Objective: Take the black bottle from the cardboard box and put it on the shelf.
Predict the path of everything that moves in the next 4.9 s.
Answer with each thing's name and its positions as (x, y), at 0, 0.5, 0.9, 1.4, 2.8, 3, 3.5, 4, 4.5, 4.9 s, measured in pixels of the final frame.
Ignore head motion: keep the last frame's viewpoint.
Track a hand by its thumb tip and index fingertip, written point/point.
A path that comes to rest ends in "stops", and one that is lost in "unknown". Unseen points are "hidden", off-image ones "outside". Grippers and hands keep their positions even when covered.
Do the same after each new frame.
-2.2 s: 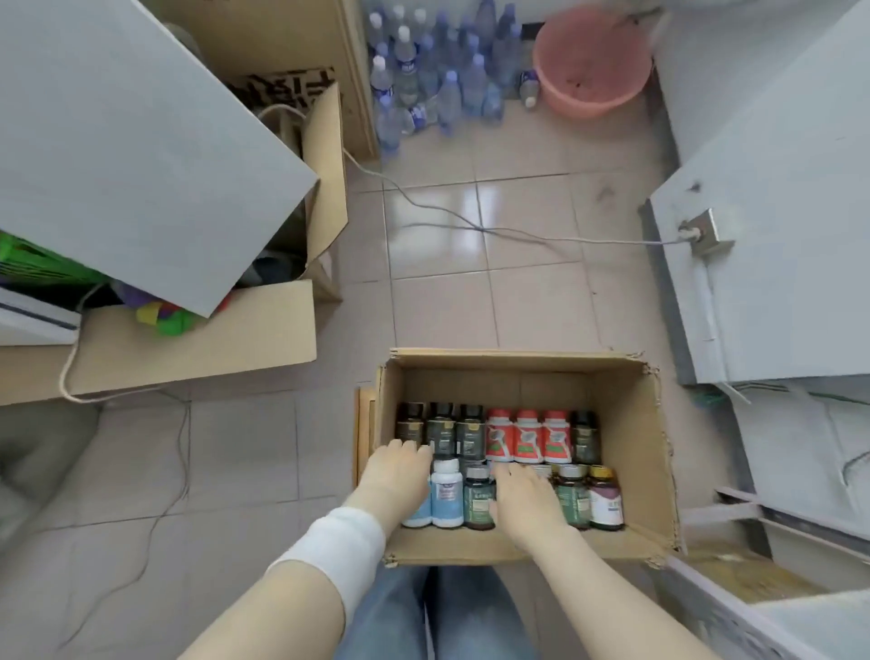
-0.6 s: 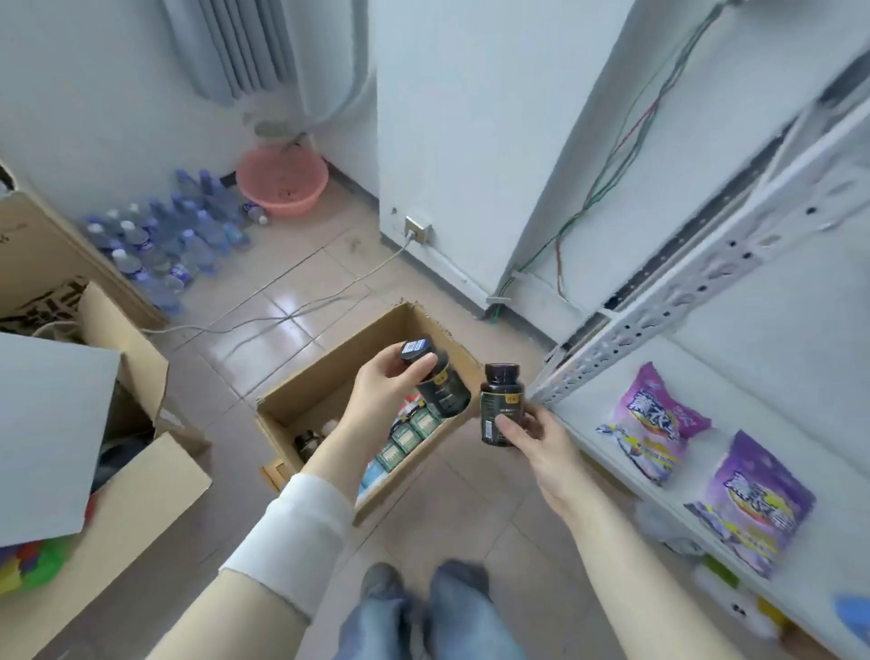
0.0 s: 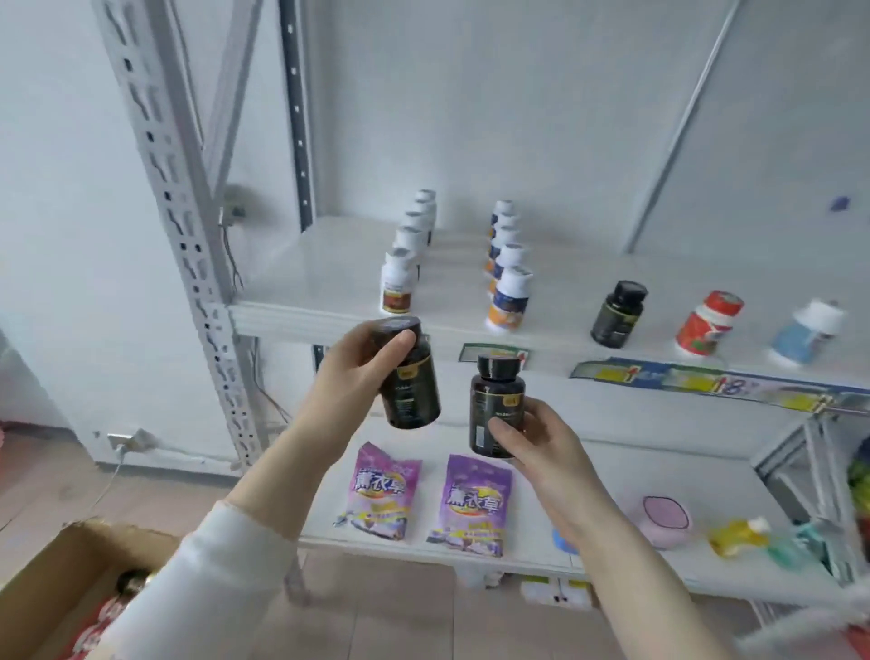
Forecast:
black bottle with gold label: (406, 374) (618, 238) (603, 202) (573, 229) stops
black bottle with gold label: (496, 406) (721, 266) (643, 209) (593, 239) (581, 244) stops
left hand: (416, 336)/(417, 331) (642, 198)/(638, 202) (622, 184)/(616, 180) (584, 220)/(578, 214) (567, 199)/(562, 187) (538, 205)/(535, 184) (182, 269)/(180, 232) outside outside outside
right hand: (486, 425)/(491, 401) (696, 279)/(700, 265) (627, 224)/(641, 211) (581, 252)/(595, 239) (626, 240)/(633, 213) (616, 235)/(620, 211) (303, 270)/(309, 232) outside (10, 605)/(15, 588) (109, 600)/(106, 588)

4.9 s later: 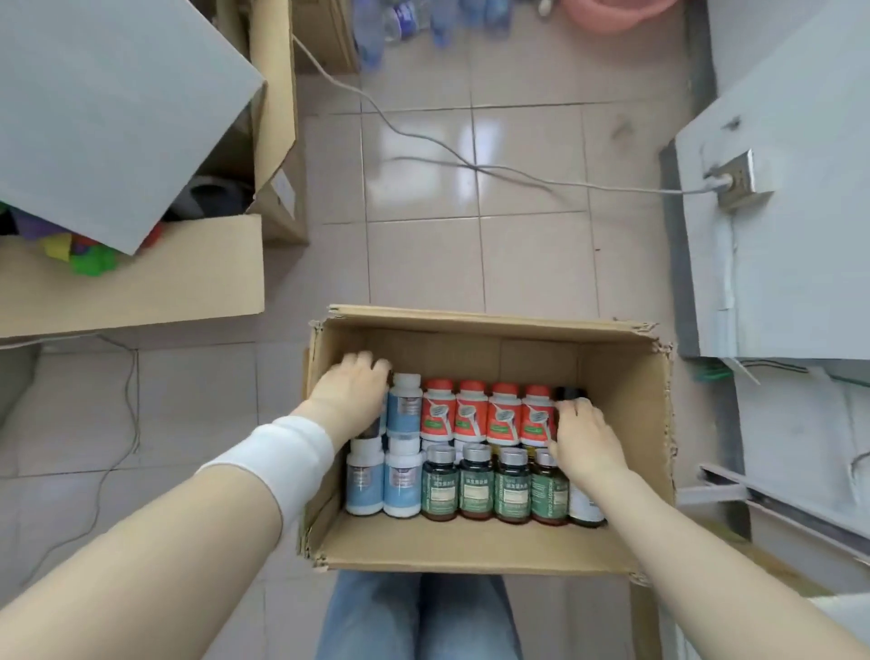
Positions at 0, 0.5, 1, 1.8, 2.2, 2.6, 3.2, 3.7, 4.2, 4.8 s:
black bottle with gold label: (318, 505) (365, 412) (404, 400) (441, 401) (472, 416) outside hidden hidden hidden hidden
black bottle with gold label: (571, 396) (567, 420) (567, 415) (561, 401) (581, 441) outside hidden hidden hidden hidden
left hand: (380, 394)/(382, 363) (390, 395)/(380, 367) (422, 380)/(417, 361) (458, 369)/(439, 362) (480, 380)/(481, 369) outside unknown
right hand: (548, 435)/(558, 403) (569, 410)/(571, 382) (565, 428)/(565, 382) (548, 422)/(576, 381) (567, 469)/(599, 431) outside unknown

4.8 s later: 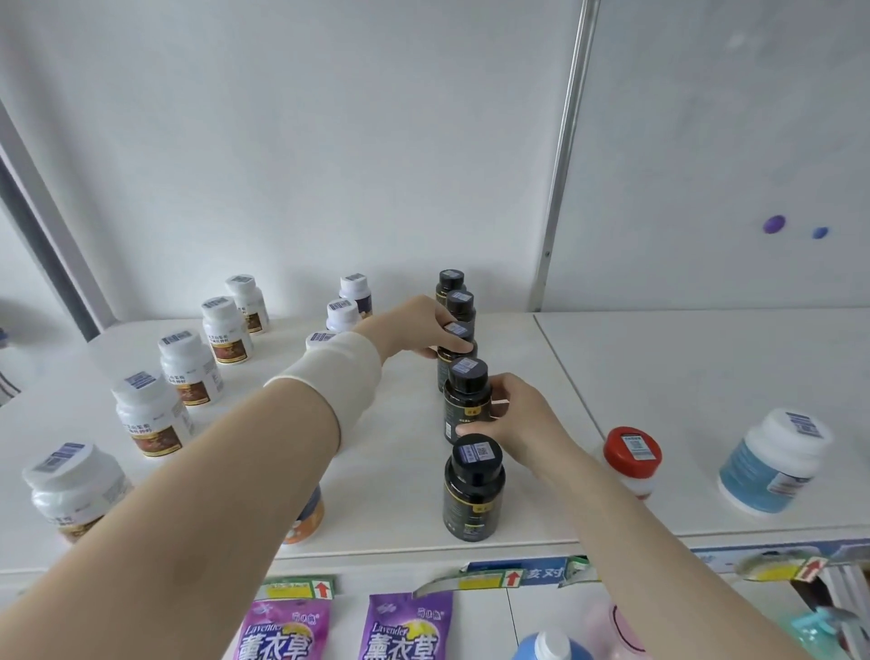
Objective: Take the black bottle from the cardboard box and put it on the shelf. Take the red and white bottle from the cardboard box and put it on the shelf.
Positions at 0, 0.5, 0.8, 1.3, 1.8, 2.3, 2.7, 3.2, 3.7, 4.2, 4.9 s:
left hand: (468, 346)/(457, 339) (472, 346)/(462, 338) (475, 347)/(463, 341) (398, 297)/(387, 270) outside unknown
right hand: (454, 429)/(472, 387) (455, 429)/(473, 387) (452, 430)/(473, 386) (461, 379)/(488, 314) outside outside outside outside outside outside outside

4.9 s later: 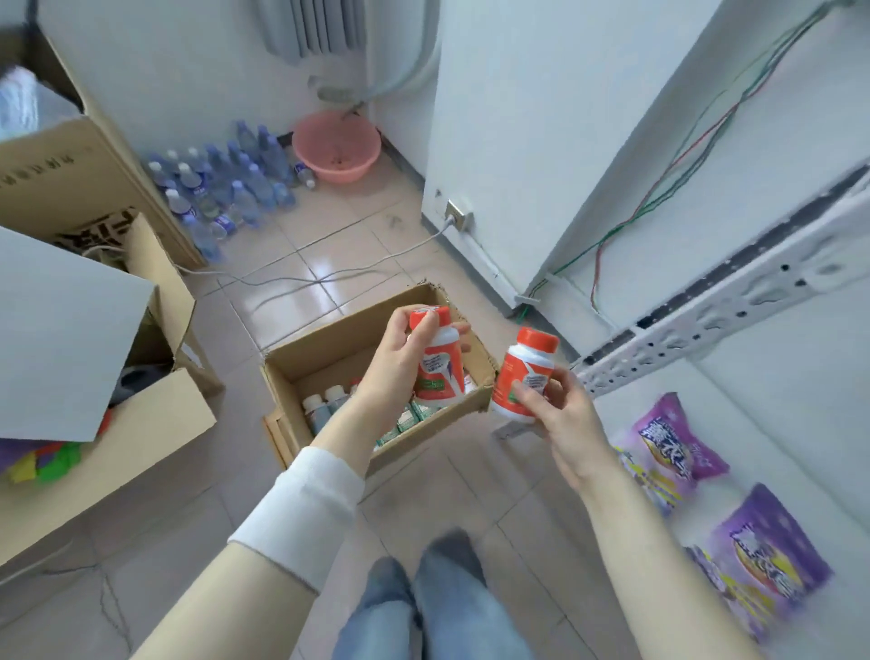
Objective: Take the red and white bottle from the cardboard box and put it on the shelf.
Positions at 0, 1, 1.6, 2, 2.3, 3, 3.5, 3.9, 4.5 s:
red and white bottle: (436, 357) hidden hidden hidden outside outside outside outside outside
red and white bottle: (523, 374) hidden hidden hidden hidden outside outside outside outside

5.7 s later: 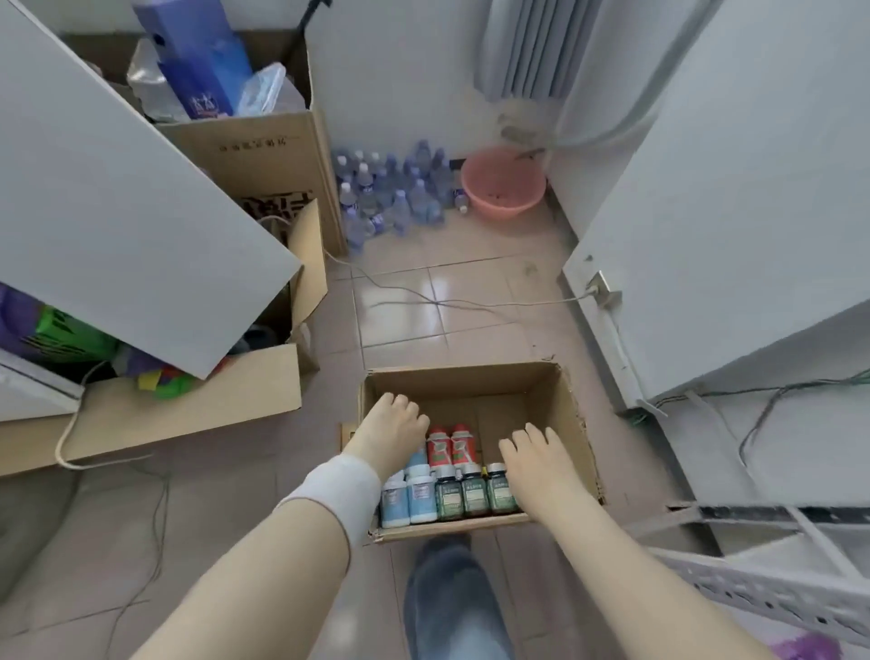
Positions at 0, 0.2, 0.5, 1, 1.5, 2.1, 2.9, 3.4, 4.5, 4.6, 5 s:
red and white bottle: (439, 448) (439, 448) (439, 448) (442, 447) (471, 402) (650, 641) hidden hidden hidden hidden hidden
red and white bottle: (464, 446) (464, 446) (464, 446) (466, 449) (528, 424) outside hidden hidden hidden hidden hidden
left hand: (408, 429)/(414, 414) (415, 443)/(416, 428) (437, 430)/(433, 415) (448, 428)/(437, 424) (466, 399)/(459, 383) (675, 582)/(684, 571) unknown
right hand: (519, 464)/(506, 432) (497, 462)/(486, 442) (468, 453)/(475, 446) (455, 450)/(470, 439) (517, 428)/(530, 419) outside unknown

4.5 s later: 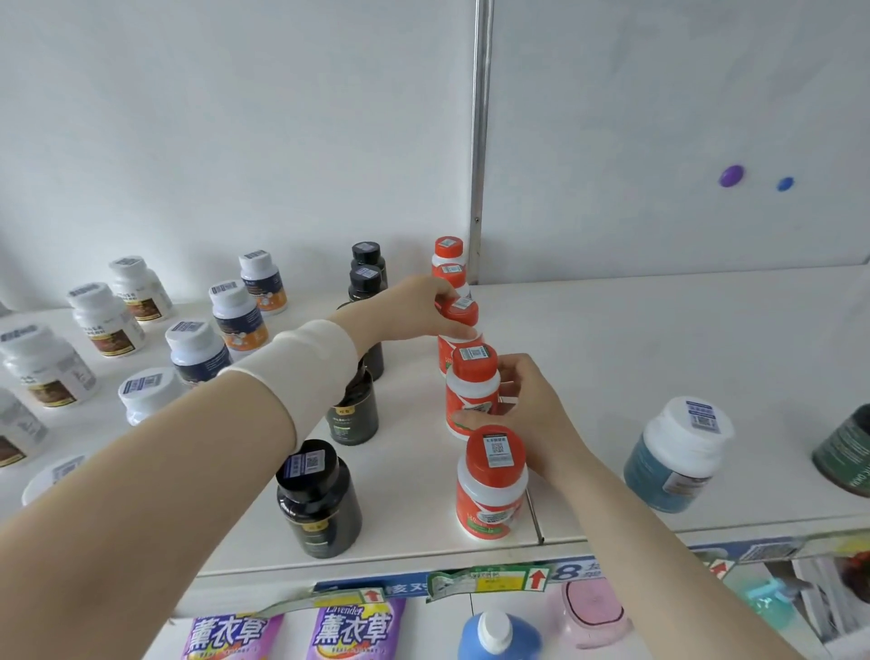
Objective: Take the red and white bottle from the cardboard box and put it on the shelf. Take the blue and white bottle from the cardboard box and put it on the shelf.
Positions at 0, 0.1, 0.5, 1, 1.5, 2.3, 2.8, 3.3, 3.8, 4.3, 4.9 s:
left hand: (477, 329)/(463, 305) (475, 330)/(462, 306) (475, 334)/(461, 305) (353, 302)/(354, 258) outside unknown
right hand: (448, 406)/(478, 360) (445, 406)/(476, 360) (445, 406)/(474, 359) (457, 335)/(473, 290) outside outside outside outside outside outside outside

